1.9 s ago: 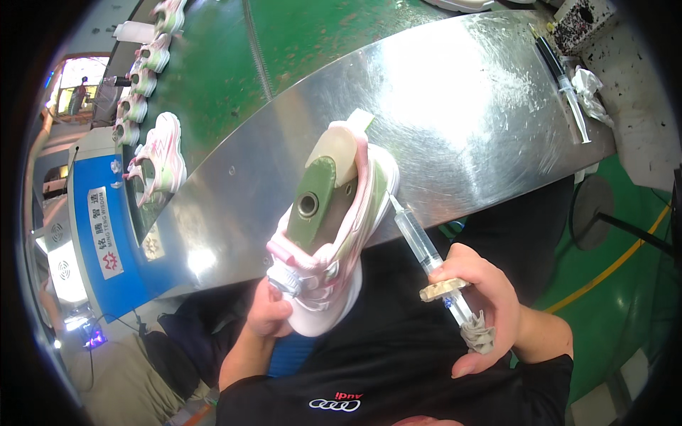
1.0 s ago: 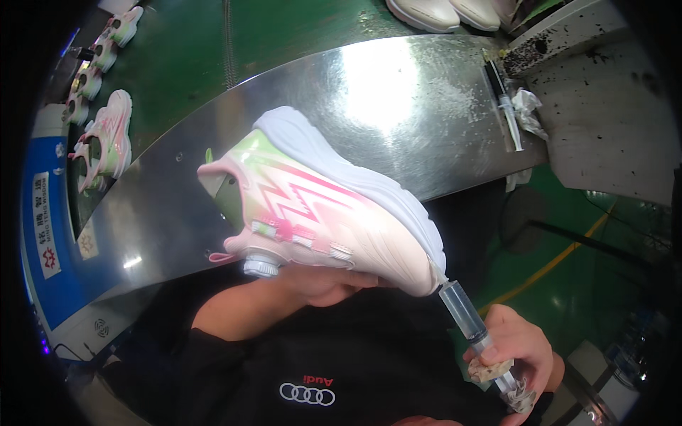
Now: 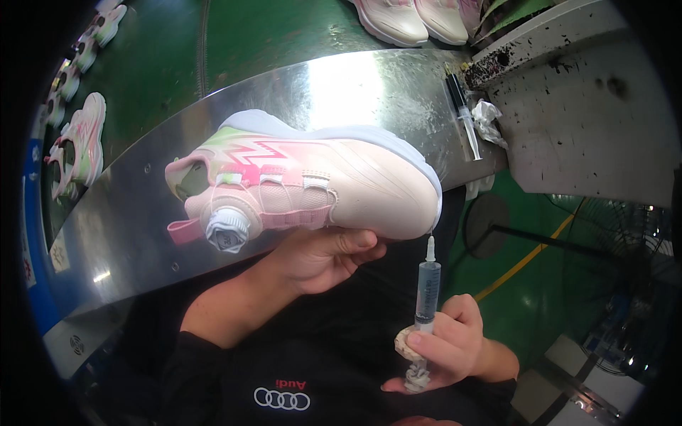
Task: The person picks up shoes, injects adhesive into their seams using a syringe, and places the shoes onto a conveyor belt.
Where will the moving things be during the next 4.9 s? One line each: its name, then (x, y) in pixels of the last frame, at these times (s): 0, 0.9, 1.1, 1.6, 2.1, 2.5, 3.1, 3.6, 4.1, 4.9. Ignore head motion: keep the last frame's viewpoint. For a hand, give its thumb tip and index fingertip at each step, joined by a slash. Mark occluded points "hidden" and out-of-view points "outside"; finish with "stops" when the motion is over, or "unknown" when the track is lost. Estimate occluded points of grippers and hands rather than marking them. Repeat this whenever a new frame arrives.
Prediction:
clear adhesive syringe: (425, 312) (412, 308) (416, 306) (460, 248) (413, 137) (404, 148) (407, 142) (409, 145) (411, 144) (435, 179)
pink and white sneaker: (309, 186) (310, 178) (316, 174) (288, 202) (306, 26) (355, 4) stops
pink and white sneaker: (86, 138) (86, 138) (86, 138) (86, 138) (86, 138) (86, 138) (95, 135) (93, 134) (197, 170) (245, 144)
left hand: (365, 237)/(377, 210) (367, 236)/(388, 206) (373, 233)/(392, 206) (308, 287)/(333, 241) (288, 93)/(304, 81) (102, 149)/(115, 142) (69, 176)/(78, 173) (65, 154)/(72, 154) (170, 237)/(186, 246) (182, 101)/(202, 56)
right hand: (392, 380)/(407, 338) (378, 355)/(391, 329) (381, 355)/(395, 328) (403, 308)/(453, 258) (378, 185)/(411, 134) (371, 187)/(405, 136) (366, 187)/(403, 137) (367, 185)/(405, 134) (375, 197)/(411, 139) (441, 268)/(439, 162)

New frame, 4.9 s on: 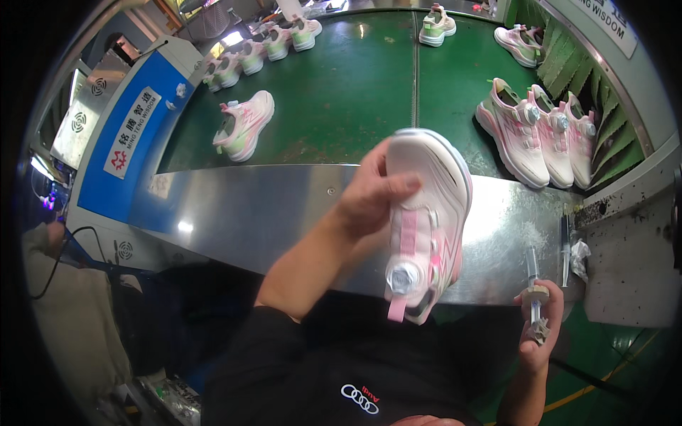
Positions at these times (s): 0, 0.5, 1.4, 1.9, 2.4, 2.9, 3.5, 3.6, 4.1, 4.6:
clear adhesive syringe: (535, 290) (528, 301) (514, 297) (498, 287) (478, 301) (472, 318) (469, 312) (465, 311) (452, 295) (444, 302)
pink and white sneaker: (426, 224) (421, 254) (421, 259) (406, 234) (398, 218) (397, 219) (389, 223) (377, 224) (359, 233) (369, 255)
left hand: (415, 179)/(421, 147) (403, 260)/(419, 188) (404, 269)/(422, 195) (388, 216)/(397, 160) (372, 172)/(405, 165) (363, 148)/(401, 152) (359, 145)/(385, 151) (347, 151)/(372, 160) (291, 208)/(307, 204) (311, 278)/(323, 255)
right hand: (522, 346)/(539, 279) (596, 386)/(550, 308) (587, 381)/(535, 301) (551, 379)/(510, 294) (524, 377)/(485, 301) (512, 389)/(477, 322) (498, 384)/(473, 316) (495, 382)/(470, 314) (453, 369)/(452, 296) (436, 374)/(445, 304)

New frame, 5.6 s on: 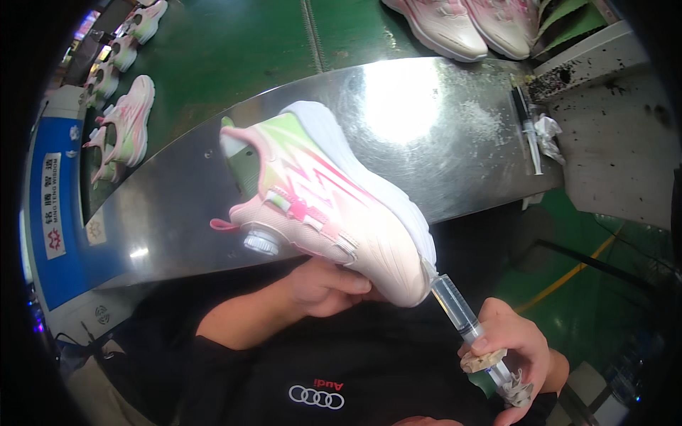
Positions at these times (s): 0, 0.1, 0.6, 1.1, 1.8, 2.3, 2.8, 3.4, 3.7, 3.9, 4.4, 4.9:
clear adhesive syringe: (472, 332) (485, 340) (484, 333) (460, 310) (498, 253) (503, 173) (464, 199) (496, 202) (473, 243) (455, 238) (435, 225) (436, 234)
pink and white sneaker: (330, 202) (341, 199) (362, 191) (367, 165) (299, 211) (269, 165) (281, 175) (282, 184) (289, 182) stops
left hand: (363, 287)/(394, 244) (382, 276)/(409, 238) (406, 245)/(422, 213) (420, 224)/(442, 199) (296, 309)/(334, 259) (187, 114)/(215, 98) (206, 103)/(240, 95) (195, 114)/(225, 103) (204, 109)/(234, 102) stops
right hand: (497, 424)/(466, 348) outside/(480, 355) outside/(472, 361) (427, 365)/(440, 333) (447, 320)/(492, 257) (488, 233)/(503, 161) (443, 300)/(463, 195) (492, 275)/(502, 198) (554, 321)/(492, 237) (552, 302)/(473, 232) (535, 290)/(452, 220) (525, 305)/(454, 235)

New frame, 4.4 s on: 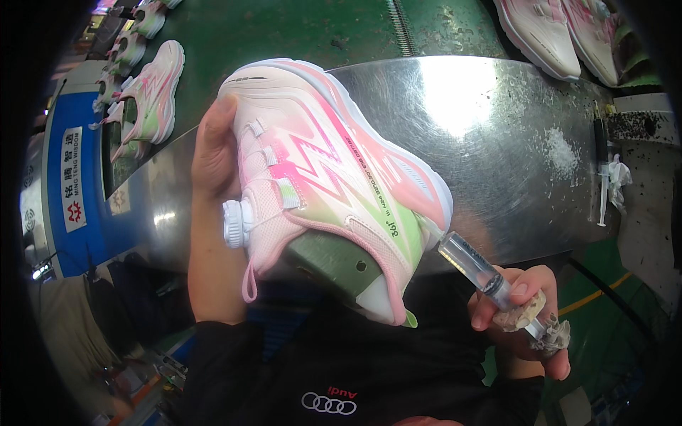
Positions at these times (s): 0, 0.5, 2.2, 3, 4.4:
clear adhesive syringe: (497, 288) (494, 295) (563, 194) (575, 194) (571, 178)
pink and white sneaker: (537, 36) (537, 36) (537, 36) outside outside
pink and white sneaker: (332, 186) (331, 187) (394, 49) outside outside
pink and white sneaker: (156, 94) (156, 94) (156, 94) (156, 94) (188, 75)
left hand: (228, 96)/(267, 85) (227, 99)/(267, 86) (342, 136)/(370, 112) (560, 86)/(598, 43) (179, 99)/(166, 86)
right hand: (565, 380)/(517, 291) (550, 389)/(513, 306) (514, 239)/(566, 188) (520, 234)/(576, 193) (523, 210)/(575, 174)

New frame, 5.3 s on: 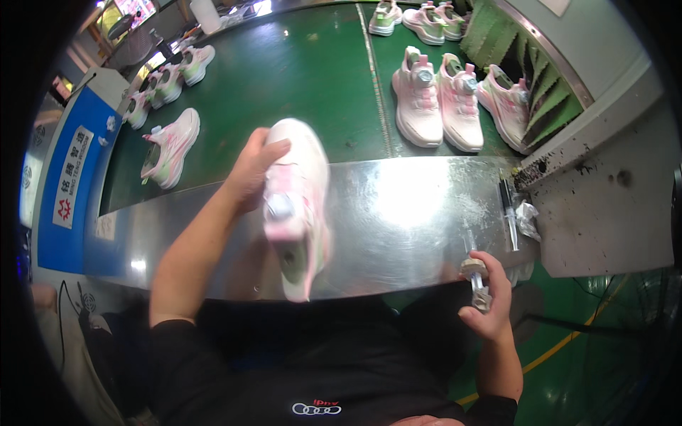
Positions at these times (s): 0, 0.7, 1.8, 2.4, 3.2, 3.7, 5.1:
clear adhesive syringe: (475, 266) (456, 276) (449, 280) (429, 285) (427, 324) (425, 325) (397, 316)
pink and white sneaker: (296, 208) (308, 248) (321, 242) (326, 224) (332, 231) (329, 234) (322, 275)
left hand: (287, 143)/(289, 140) (323, 251)/(332, 182) (316, 247)/(327, 176) (293, 192)/(320, 165) (281, 164)/(317, 162) (288, 160)/(315, 159) (270, 327)/(279, 293)
right hand: (460, 312)/(476, 253) (567, 351)/(478, 275) (537, 360)/(463, 279) (492, 365)/(437, 287) (476, 390)/(435, 328) (463, 390)/(431, 327) (405, 388)/(397, 319)

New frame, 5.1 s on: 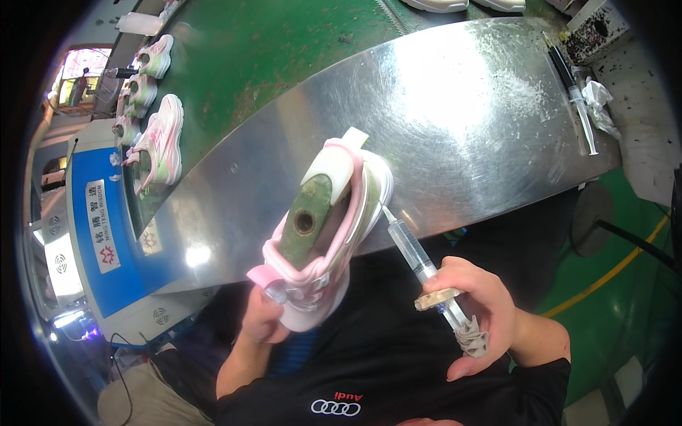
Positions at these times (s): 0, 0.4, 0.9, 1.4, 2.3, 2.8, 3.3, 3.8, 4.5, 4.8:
clear adhesive syringe: (429, 277) (429, 316) (505, 378) (532, 370) (497, 331) (527, 241) (534, 214) (554, 135) (554, 168) (553, 186)
pink and white sneaker: (320, 232) (332, 226) (368, 225) (393, 212) (391, 178) (328, 219) outside stops
pink and white sneaker: (163, 141) (163, 141) (163, 141) (163, 141) (163, 141) (163, 141) (163, 141) (168, 135) (181, 165) (268, 163)
left hand: (282, 305)/(297, 253) (335, 328)/(356, 259) (409, 312)/(436, 243) (447, 280)/(462, 206) (445, 246)/(484, 215) (314, 316)/(352, 246) (264, 107)/(281, 93) (145, 181)/(158, 173) (137, 198)/(155, 207) (249, 231)/(268, 242)
right hand: (441, 378)/(427, 286) (445, 416)/(428, 324) outside/(497, 402) outside/(518, 406) (454, 387)/(473, 363) (497, 339)/(527, 246) (543, 258)/(530, 224) (568, 176)/(568, 176) (560, 201)/(553, 195) (561, 219)/(540, 183)

